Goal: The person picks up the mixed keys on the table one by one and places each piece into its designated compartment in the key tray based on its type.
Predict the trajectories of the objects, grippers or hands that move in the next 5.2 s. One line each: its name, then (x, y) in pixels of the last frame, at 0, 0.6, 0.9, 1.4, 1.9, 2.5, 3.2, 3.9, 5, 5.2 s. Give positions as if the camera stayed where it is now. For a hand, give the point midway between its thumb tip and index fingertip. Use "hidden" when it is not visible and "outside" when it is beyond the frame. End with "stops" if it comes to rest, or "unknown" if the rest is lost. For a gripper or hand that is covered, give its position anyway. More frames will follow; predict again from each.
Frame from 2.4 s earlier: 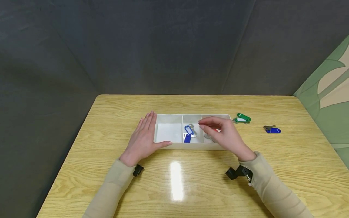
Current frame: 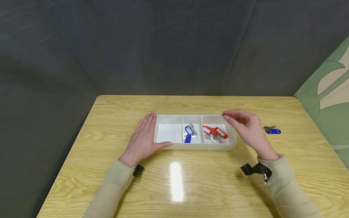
right hand: (229, 116) (244, 112) (249, 111) (257, 110) (269, 109) (281, 109) (286, 110) (281, 118) (273, 127) (273, 128)

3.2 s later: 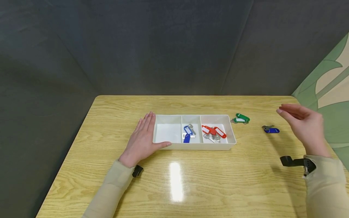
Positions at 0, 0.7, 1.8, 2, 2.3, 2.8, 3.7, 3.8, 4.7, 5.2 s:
brassy keys with blue tag: (271, 130) (271, 130) (267, 130) (267, 131) (267, 132) stops
right hand: (284, 109) (280, 117) (271, 126) (271, 127) (270, 127) (267, 128) stops

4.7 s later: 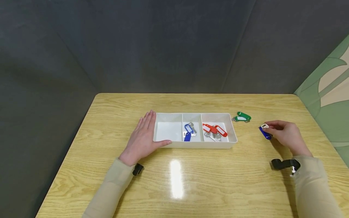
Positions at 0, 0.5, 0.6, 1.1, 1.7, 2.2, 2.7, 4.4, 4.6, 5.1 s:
brassy keys with blue tag: (265, 131) (265, 131) (265, 131) (266, 130) (266, 127) (265, 124) (265, 120) (261, 115) (260, 115) (258, 114)
right hand: (268, 126) (268, 126) (268, 126) (270, 124) (272, 120) (274, 118) (274, 115) (273, 111) stops

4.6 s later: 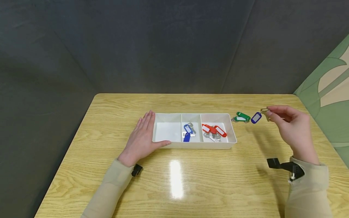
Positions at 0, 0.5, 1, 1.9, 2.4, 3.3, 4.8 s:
brassy keys with blue tag: (259, 116) (257, 114) (252, 114) (240, 117) (237, 118) (237, 115) (231, 111)
right hand: (272, 111) (271, 110) (266, 110) (254, 113) (249, 114) (250, 111) (243, 106)

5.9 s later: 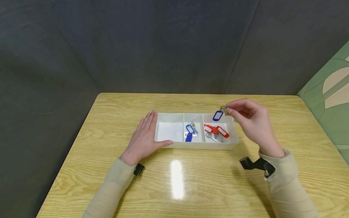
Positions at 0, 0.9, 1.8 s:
brassy keys with blue tag: (220, 113) (213, 115) (204, 120)
right hand: (232, 109) (224, 110) (215, 116)

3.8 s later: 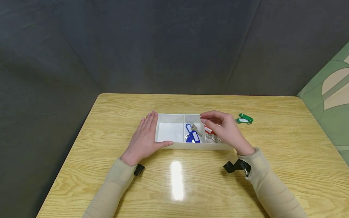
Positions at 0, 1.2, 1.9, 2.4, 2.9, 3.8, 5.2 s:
right hand: (206, 119) (220, 113) (236, 109) (246, 107) (251, 106) (258, 104) (257, 107)

